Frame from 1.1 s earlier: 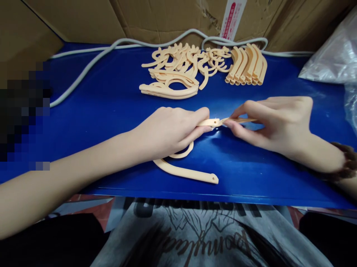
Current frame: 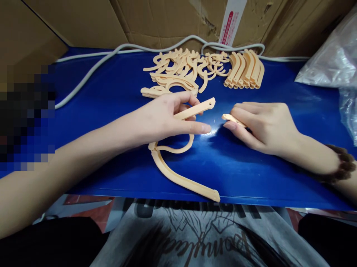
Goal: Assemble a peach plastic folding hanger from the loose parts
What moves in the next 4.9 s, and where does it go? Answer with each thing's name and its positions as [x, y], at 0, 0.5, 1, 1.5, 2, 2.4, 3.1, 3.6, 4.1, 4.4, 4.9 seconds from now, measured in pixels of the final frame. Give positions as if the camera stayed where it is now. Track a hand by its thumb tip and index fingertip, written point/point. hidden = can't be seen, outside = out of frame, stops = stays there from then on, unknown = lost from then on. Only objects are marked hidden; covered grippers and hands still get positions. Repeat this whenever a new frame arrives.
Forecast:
peach folding hanger body with two curved arms: [180, 148] [179, 152] [191, 135] [191, 126] [189, 116] stops
small peach plastic hook piece: [232, 120] [231, 120] [229, 121] [229, 120] [237, 124] [242, 118] [242, 131] [242, 135] [240, 137] [240, 137] [239, 131]
left hand: [208, 125]/[200, 118] [189, 142]/[216, 124] [197, 120]/[202, 110] [189, 107]/[192, 101] [187, 95]/[192, 86] [191, 95]/[193, 88] [190, 94]/[195, 87] [191, 95]/[194, 91] stops
right hand: [224, 124]/[236, 131] [224, 123]/[233, 129] [222, 124]/[225, 126] [226, 126]/[221, 120] [222, 138]/[239, 131] [223, 133]/[248, 125] [222, 145]/[249, 140] [219, 143]/[246, 137] [218, 141]/[249, 137] [216, 144]/[244, 135] [220, 135]/[232, 130]

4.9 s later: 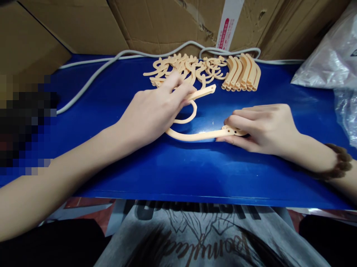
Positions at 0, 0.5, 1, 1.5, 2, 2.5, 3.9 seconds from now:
peach folding hanger body with two curved arms: [189, 119] [189, 122] [190, 127] [190, 131] [191, 132] [192, 133] [192, 136]
small peach plastic hook piece: [237, 132] [237, 136] [235, 138] stops
left hand: [191, 99]/[194, 96] [187, 102]/[192, 100] [188, 110]/[188, 104] [187, 114]/[191, 107] [188, 116]/[194, 109] [190, 116]/[194, 110] [191, 118]/[192, 114]
right hand: [218, 137]/[230, 132] [216, 143]/[240, 140] [215, 149]/[236, 142] [216, 150]/[237, 143] [217, 154]/[238, 144] stops

